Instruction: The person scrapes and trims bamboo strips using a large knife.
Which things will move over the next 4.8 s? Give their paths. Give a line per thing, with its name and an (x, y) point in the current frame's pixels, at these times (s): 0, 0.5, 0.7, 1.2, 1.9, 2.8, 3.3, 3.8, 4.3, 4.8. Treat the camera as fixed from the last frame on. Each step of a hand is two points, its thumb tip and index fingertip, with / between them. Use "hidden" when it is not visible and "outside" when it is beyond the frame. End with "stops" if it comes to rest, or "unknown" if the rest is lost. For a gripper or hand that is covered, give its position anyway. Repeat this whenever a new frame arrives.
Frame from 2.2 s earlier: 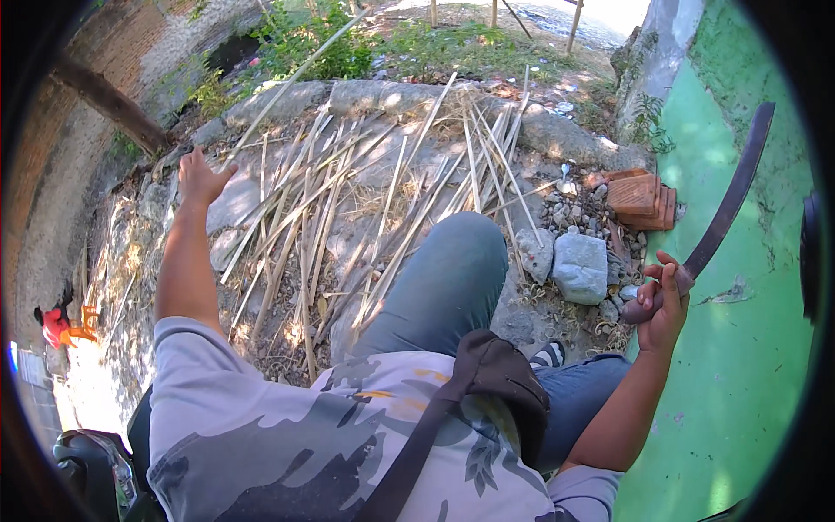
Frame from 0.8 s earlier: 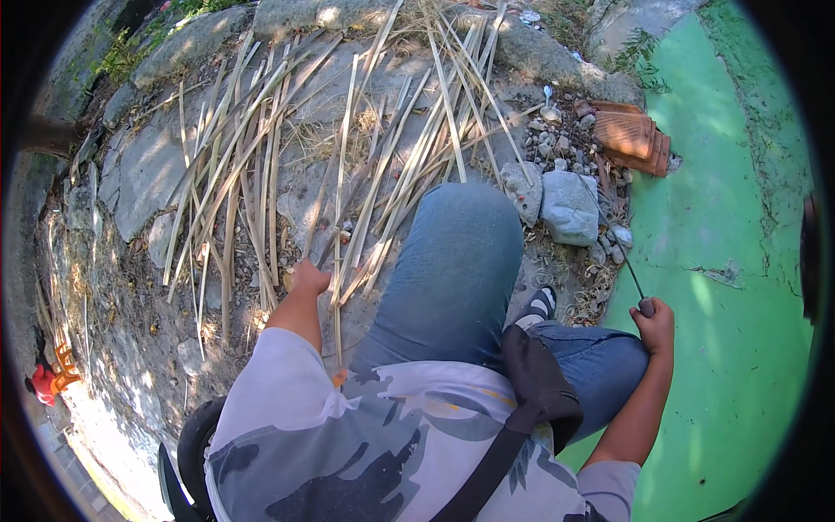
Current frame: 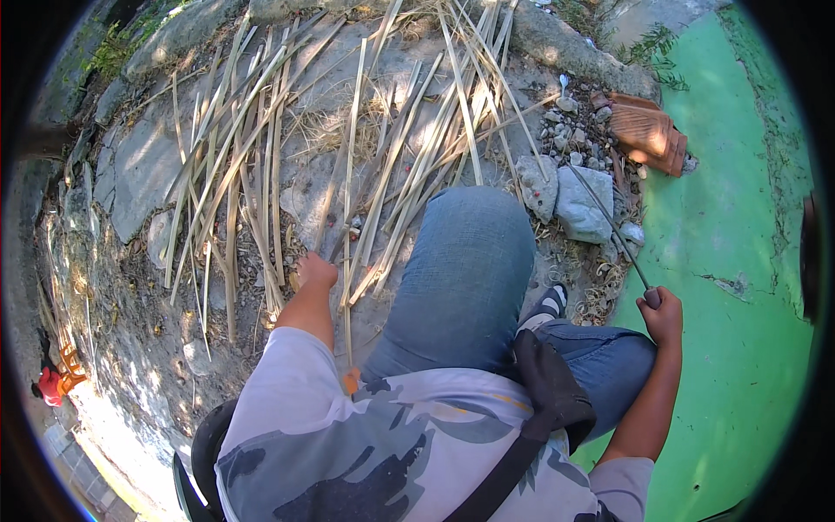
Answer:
large machete knife: (616, 235) (611, 234) (611, 236) (608, 234) (604, 241) (609, 249) (600, 241) (599, 241) (594, 242) (589, 242)
brownish bamboo strip: (334, 176) (347, 155) (355, 149) (346, 149) (336, 158) stops
left hand: (332, 267)/(311, 257) (344, 272)/(325, 263) (351, 272)/(337, 265) (333, 261)/(320, 255) (379, 262)/(368, 254) (348, 251)/(338, 251) (338, 265)/(326, 255) (316, 262)/(306, 250) (329, 285)/(329, 289) (353, 265)/(356, 271)
right hand: (641, 300)/(653, 304) (638, 301)/(649, 300) (637, 302)/(649, 301) (635, 300)/(647, 300) (631, 305)/(645, 305) (631, 304)/(645, 303) (628, 304)/(639, 298) (625, 302)/(635, 294) stops

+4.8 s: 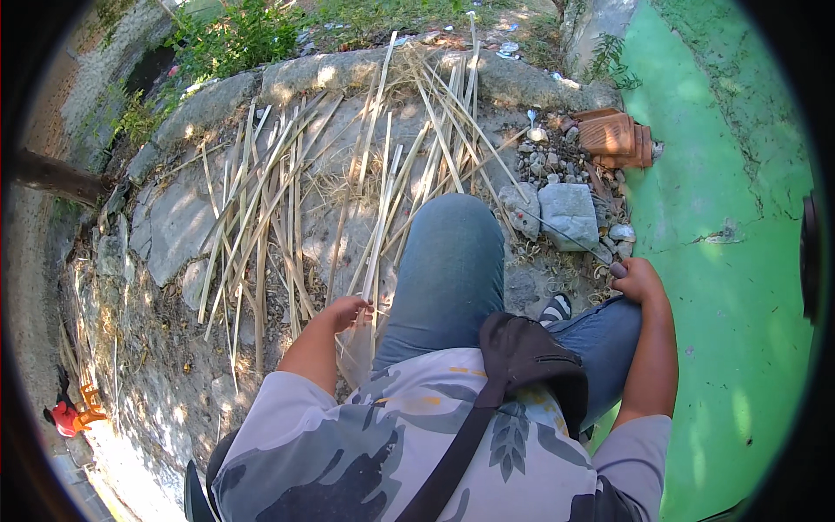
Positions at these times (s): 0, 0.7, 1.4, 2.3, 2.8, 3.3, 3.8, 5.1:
large machete knife: (571, 240) (592, 199) (501, 181) (518, 173) (495, 191) (540, 163) (521, 180) (505, 204)
green-sided bamboo strip: (381, 217) (372, 148) (567, 134) (583, 159) (586, 168) (567, 172) (570, 178) (577, 208)
left hand: (371, 295)/(374, 301) (360, 241)/(354, 257) (517, 243)/(488, 242) (539, 260)/(514, 248) (529, 265)/(507, 255) (516, 264)/(502, 251) (503, 266)/(496, 253) (503, 270)/(496, 256)
right hand: (615, 289)/(624, 278) (618, 258)/(628, 253) (570, 240)/(580, 231) (578, 241)/(585, 235) (577, 240)/(581, 235) (581, 242)/(584, 238) (579, 245)/(579, 238) (580, 251)/(578, 242)

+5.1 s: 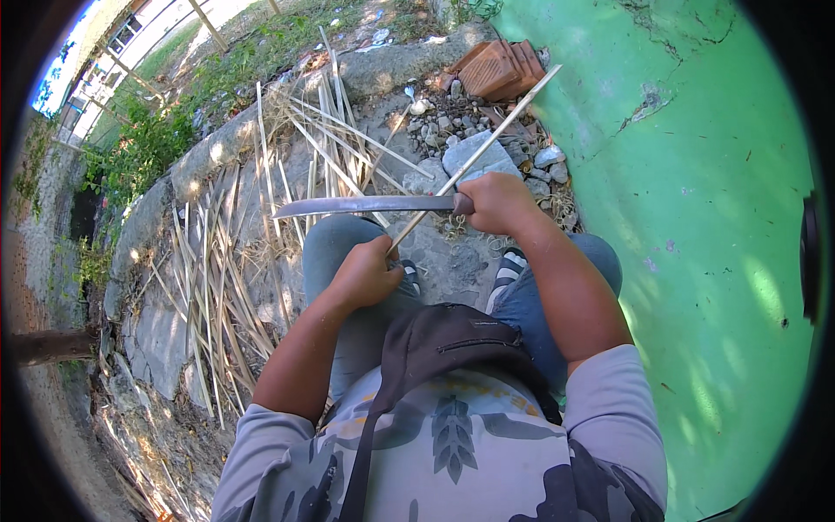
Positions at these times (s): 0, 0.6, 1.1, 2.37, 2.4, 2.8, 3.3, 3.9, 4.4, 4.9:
large machete knife: (376, 204) (385, 165) (386, 167) (353, 198) (350, 200) (363, 204) (378, 162) (381, 168) (405, 143) (403, 153)
green-sided bamboo strip: (470, 162) (444, 149) (436, 154) (428, 138) (431, 138) (455, 137) (457, 143) (456, 148) (464, 140) (483, 154)
left hand: (401, 268)/(389, 257) (401, 272)/(389, 254) (408, 266)/(392, 252) (421, 260)/(405, 245) (421, 259)/(406, 245) (426, 254)/(413, 240) (423, 259)/(413, 244) (421, 262)/(412, 244) (425, 258)/(412, 245) (429, 267)/(415, 253)
right hand: (477, 208)/(472, 199) (472, 208)/(470, 200) (475, 205)/(471, 194) (456, 217)/(457, 207) (454, 218)/(454, 208) (462, 209)/(465, 200) (468, 196)/(470, 191) (474, 196)/(476, 191) (484, 188)/(486, 184) (489, 194)/(488, 187)

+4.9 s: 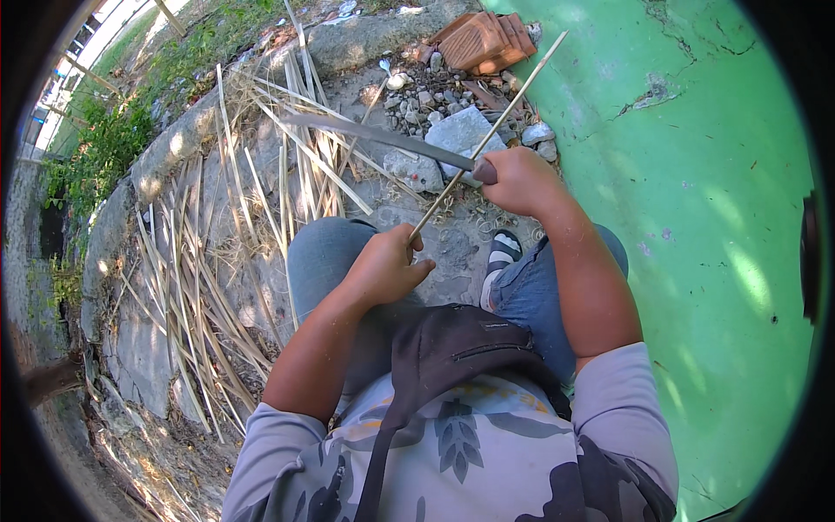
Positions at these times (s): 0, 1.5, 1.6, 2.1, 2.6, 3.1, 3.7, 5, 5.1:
large machete knife: (391, 138) (476, 46) (489, 44) (376, 141) (353, 197) (371, 164) (391, 142) (424, 80) (406, 86)
green-sided bamboo strip: (485, 140) (492, 116) (490, 116) (449, 102) (459, 116) (455, 128) (466, 131) (469, 132) (469, 118)
left hand: (430, 268)/(413, 252) (428, 244)/(416, 237) (435, 250)/(427, 242) (440, 250)/(411, 243) (431, 261)/(414, 245) (422, 262)/(416, 245) (423, 263)/(419, 247) (412, 274)/(408, 260) (401, 270)/(397, 257)
right hand: (492, 183)/(488, 174) (486, 154)/(481, 149) (485, 154)/(478, 148) (479, 181)/(487, 171) (464, 196)/(466, 187) (471, 193)/(470, 184) (482, 189)/(479, 183) (508, 158)/(507, 151) (500, 163)/(506, 156)

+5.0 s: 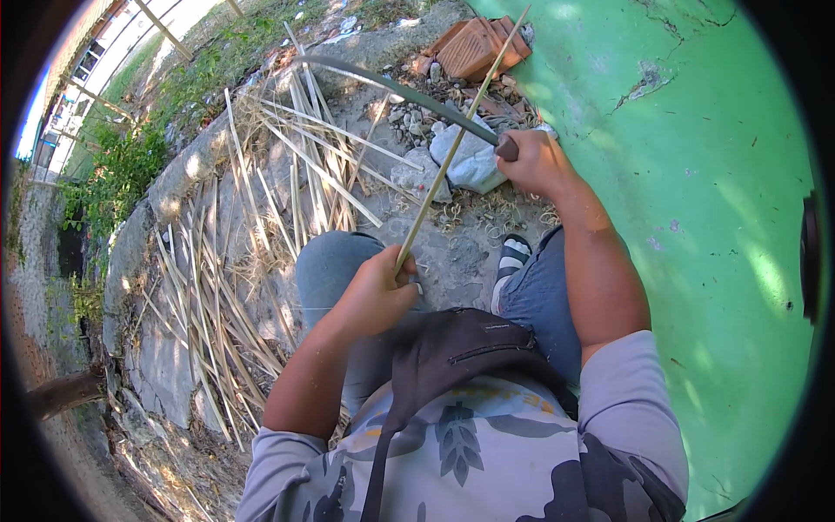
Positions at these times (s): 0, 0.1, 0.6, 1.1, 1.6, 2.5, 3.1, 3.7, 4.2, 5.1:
large machete knife: (411, 95) (393, 103) (392, 107) (438, 64) (386, 107) (395, 109) (342, 201) (386, 127) (371, 147) (342, 217)
green-sided bamboo strip: (457, 141) (455, 128) (436, 129) (452, 126) (422, 126) (444, 140) (424, 135) (437, 132) (442, 141) (424, 142)
left hand: (412, 282)/(408, 269) (401, 278)/(396, 266) (393, 274)/(387, 264) (396, 278)/(388, 265) (392, 274)/(383, 257) (395, 277)/(389, 262) (392, 274)/(386, 258) stops
right hand: (499, 163)/(498, 156) (491, 168)/(496, 161) (491, 168)/(494, 158) (506, 148)/(508, 138) (476, 170)/(476, 161) (466, 179)/(463, 170) (454, 205)/(453, 196) (478, 183)/(472, 174) (466, 196)/(456, 186) (452, 221)/(446, 213)

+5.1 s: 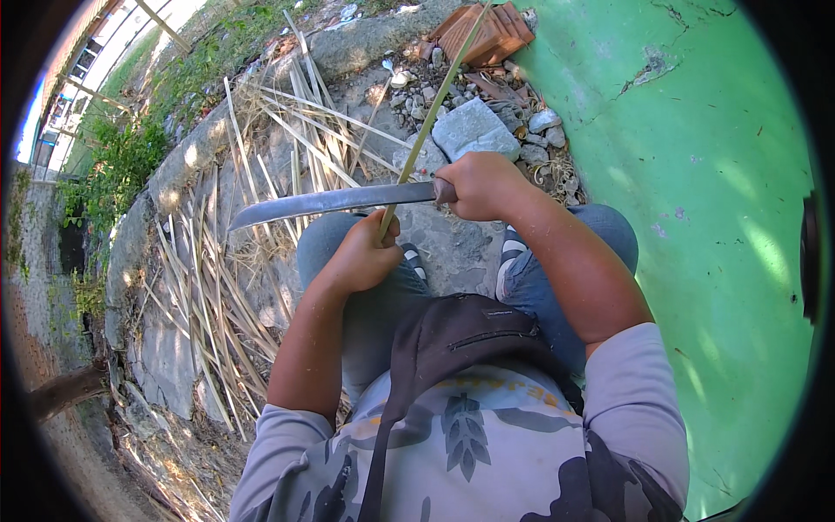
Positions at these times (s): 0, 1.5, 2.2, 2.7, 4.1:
large machete knife: (344, 198) (355, 173) (368, 149) (366, 152) (379, 135)
green-sided bamboo strip: (428, 123) (438, 117) (446, 129) (439, 127) (459, 133)
right hand: (457, 203)/(450, 195) (467, 190)/(460, 184) (475, 182)/(464, 174) (481, 183)/(471, 175) (476, 173)/(471, 163)

